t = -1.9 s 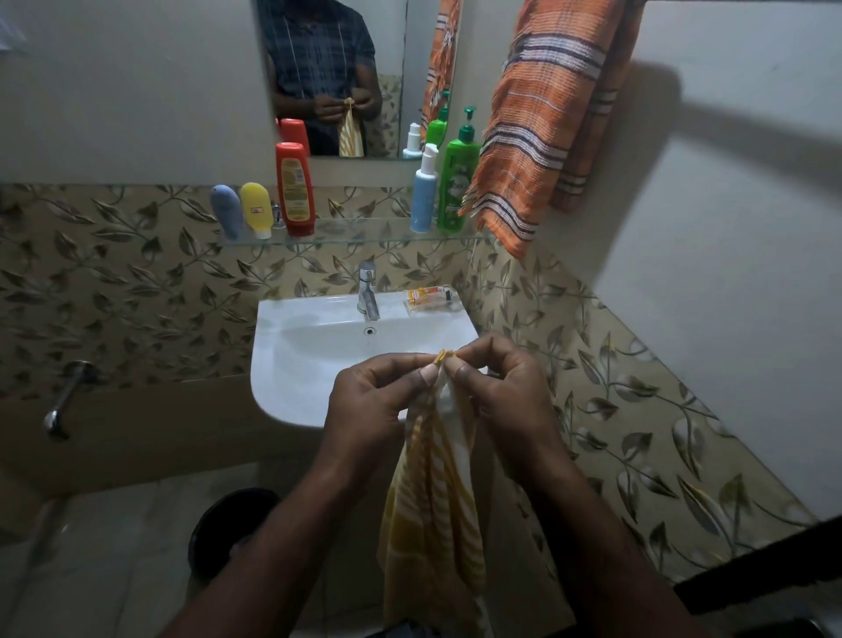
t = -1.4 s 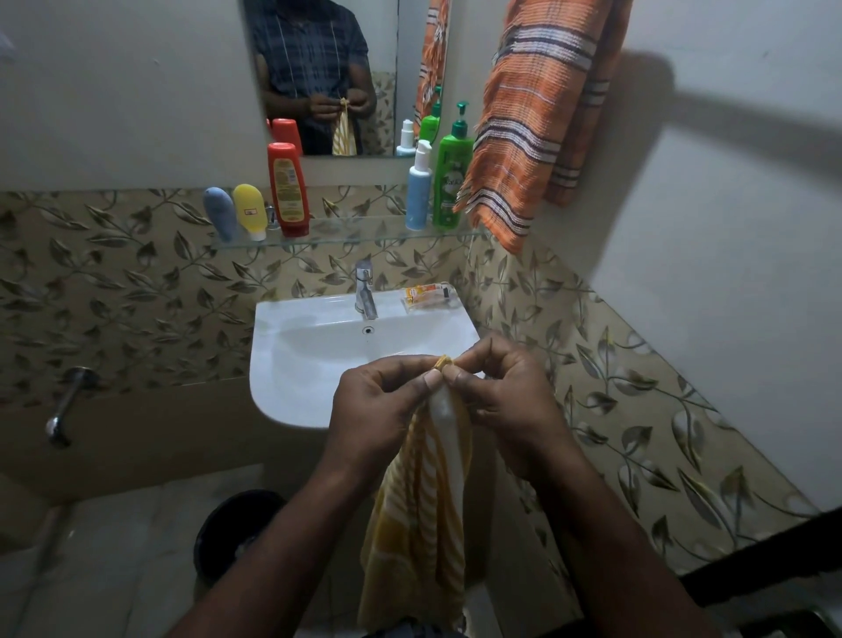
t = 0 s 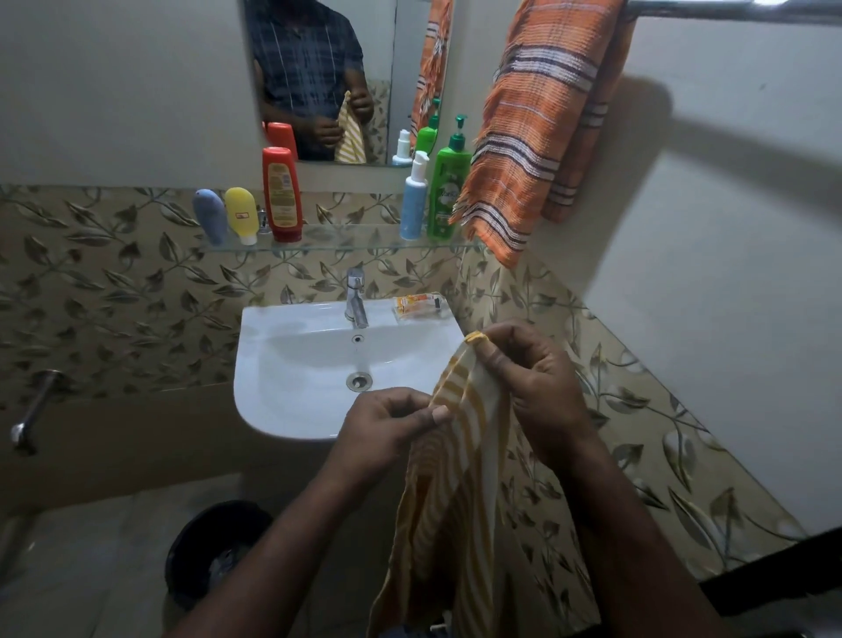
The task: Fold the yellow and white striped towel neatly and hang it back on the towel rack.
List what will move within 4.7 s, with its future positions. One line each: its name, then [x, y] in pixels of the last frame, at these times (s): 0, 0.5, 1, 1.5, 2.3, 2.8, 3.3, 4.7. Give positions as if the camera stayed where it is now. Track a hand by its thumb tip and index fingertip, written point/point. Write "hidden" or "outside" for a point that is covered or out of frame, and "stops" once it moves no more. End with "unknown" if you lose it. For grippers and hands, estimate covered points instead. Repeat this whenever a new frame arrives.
yellow and white striped towel: [451, 480] [425, 485] [424, 496] [429, 524] [466, 503] [441, 499] [426, 525] [467, 497]
left hand: [443, 408]/[446, 417] [427, 400]/[412, 401] [420, 405]/[420, 412] [436, 420]/[441, 418] [435, 436]/[440, 428] [417, 411]/[423, 418] [440, 420]/[444, 421] [433, 424]/[434, 433]
right hand: [479, 341]/[476, 350] [493, 347]/[483, 357] [485, 393]/[462, 386] [440, 425]/[441, 435] [496, 385]/[502, 394] [501, 402]/[510, 394] [438, 428]/[435, 418] [530, 395]/[537, 397]

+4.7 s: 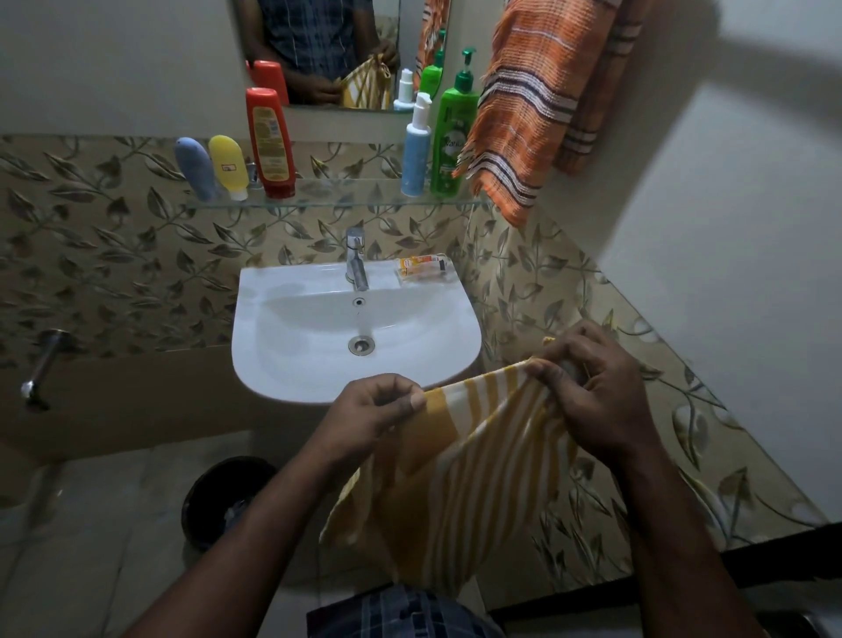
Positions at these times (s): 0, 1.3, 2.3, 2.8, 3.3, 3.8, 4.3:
yellow and white striped towel: [458, 471] [471, 457] [446, 487] [465, 472] [461, 455] [461, 461] [429, 504]
left hand: [424, 395]/[425, 403] [434, 398]/[433, 395] [423, 410]/[421, 411] [444, 450]/[441, 446] [421, 394]/[416, 399] [415, 383]/[398, 389] [448, 407]/[454, 408]
right hand: [531, 366]/[537, 369] [542, 348]/[550, 355] [523, 379]/[536, 387] [532, 364]/[545, 371] [540, 360]/[554, 366] [544, 355]/[557, 361] [442, 428]/[450, 411]

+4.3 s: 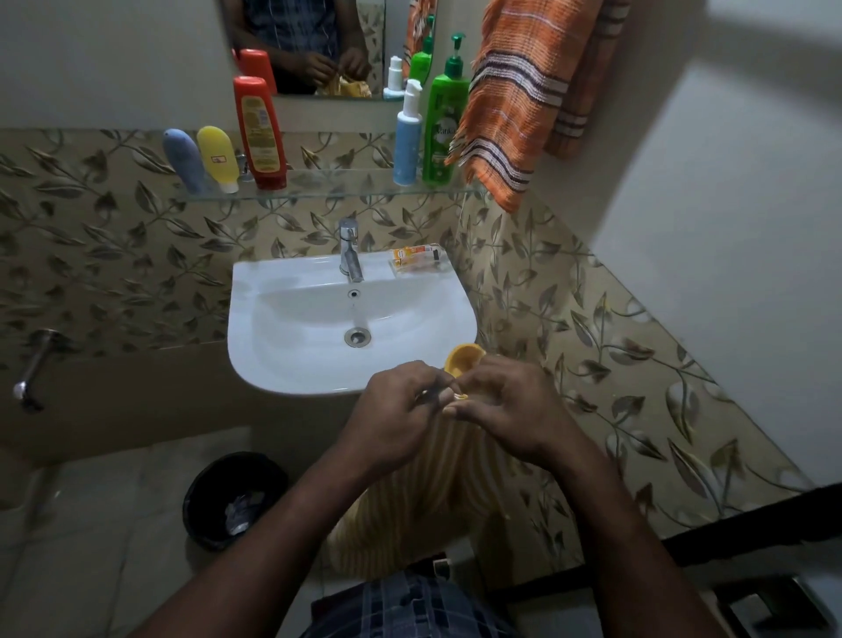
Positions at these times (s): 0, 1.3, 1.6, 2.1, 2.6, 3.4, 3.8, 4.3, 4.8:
yellow and white striped towel: [432, 484] [487, 432] [481, 434] [478, 429] [450, 426] [457, 449] [424, 485] [398, 482] [407, 477]
left hand: [448, 390]/[453, 391] [427, 421]/[414, 424] [418, 422]/[402, 436] [387, 449]/[373, 436] [343, 389]/[339, 393] [364, 445]/[392, 446] [392, 454]/[429, 441] [407, 410]/[410, 406] [415, 391]/[418, 393]
right hand: [442, 411]/[449, 394] [528, 337]/[536, 341] [529, 323]/[538, 333] [545, 313]/[551, 327] [542, 325]/[548, 338] [521, 333]/[523, 346] [473, 378]/[458, 362] [445, 395]/[440, 376] [436, 390]/[434, 390]

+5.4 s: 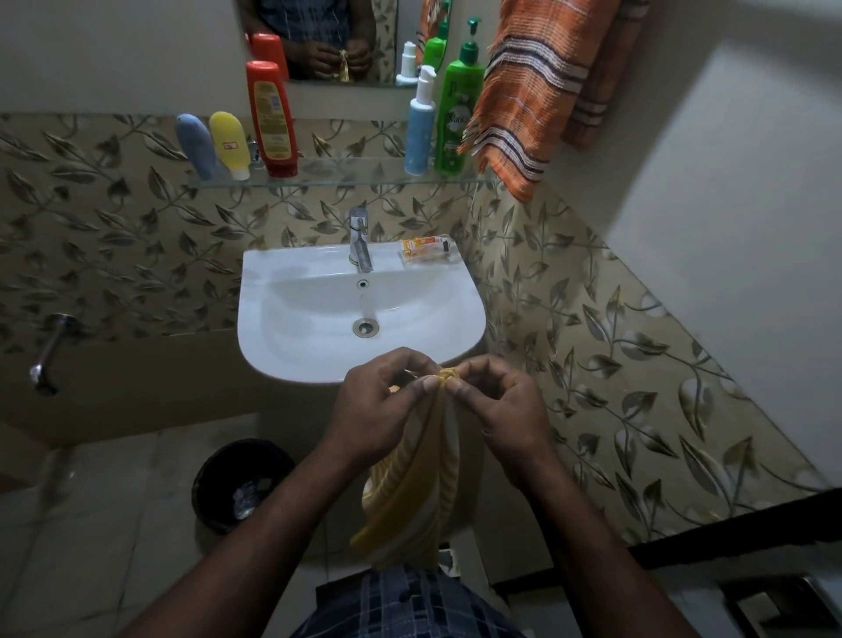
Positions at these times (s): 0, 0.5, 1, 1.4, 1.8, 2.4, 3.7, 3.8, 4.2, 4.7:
yellow and white striped towel: [418, 474] [407, 482] [418, 466] [443, 434] [450, 390] [416, 388] [476, 369] [478, 377] [440, 423] [428, 426]
left hand: [431, 377]/[436, 377] [431, 371]/[430, 373] [449, 377]/[446, 373] [422, 424]/[418, 425] [367, 413]/[358, 415] [312, 357]/[311, 352] [403, 362]/[399, 324] [429, 343]/[419, 306] [475, 318]/[465, 293] [451, 310]/[442, 304]
right hand: [449, 381]/[454, 379] [449, 383]/[449, 378] [461, 369]/[465, 361] [505, 319]/[501, 306] [531, 302]/[533, 286] [528, 302]/[530, 289] [498, 277]/[490, 265] [487, 278]/[478, 270] [481, 292]/[479, 286] [472, 298]/[467, 297]

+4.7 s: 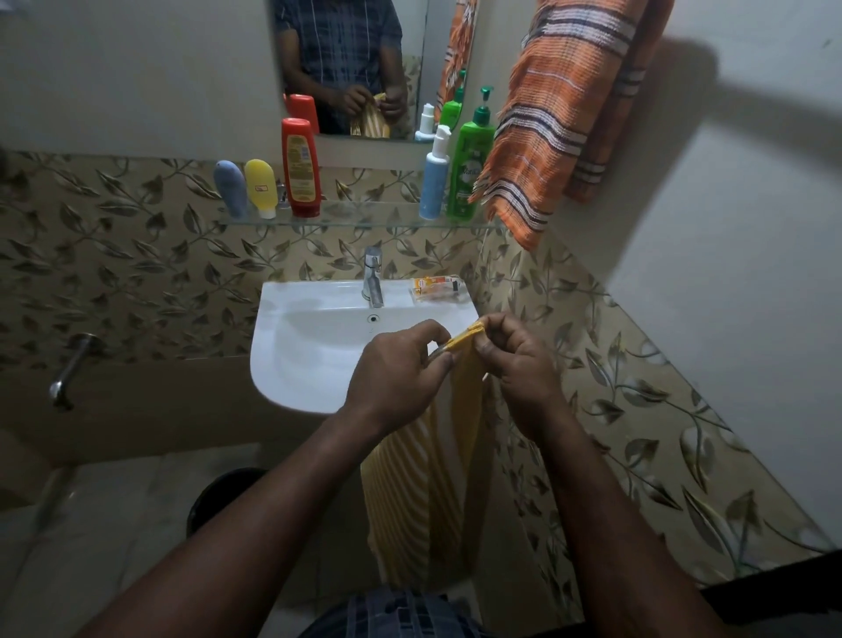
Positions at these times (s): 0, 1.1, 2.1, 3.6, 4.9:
yellow and white striped towel: [428, 460] [485, 366] [494, 385] [432, 386] [420, 422]
left hand: [454, 348]/[446, 341] [505, 462]/[467, 407] [420, 424]/[419, 420] [316, 356]/[323, 352] [333, 320]/[358, 313]
right hand: [475, 337]/[470, 336] [535, 265]/[536, 256] [589, 248]/[591, 234] [563, 262]/[558, 255] [523, 309]/[523, 307]

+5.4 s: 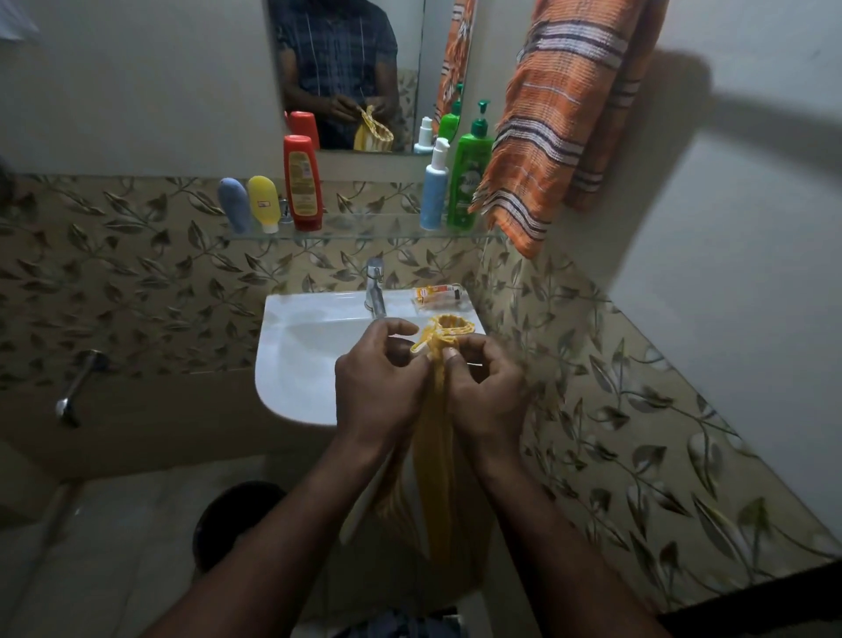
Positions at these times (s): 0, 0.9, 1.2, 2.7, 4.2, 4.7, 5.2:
yellow and white striped towel: [432, 447] [426, 482] [427, 478] [426, 428] [541, 332] [593, 208] [679, 52]
left hand: [430, 349]/[416, 328] [429, 357]/[418, 350] [431, 353]/[422, 347] [373, 328]/[359, 317] [504, 277]/[530, 259] [545, 153]/[580, 104] outside
right hand: [450, 347]/[452, 343] [449, 363]/[454, 355] [452, 367]/[455, 359] [482, 379]/[496, 387] [603, 274]/[598, 278] [682, 167]/[683, 154] outside

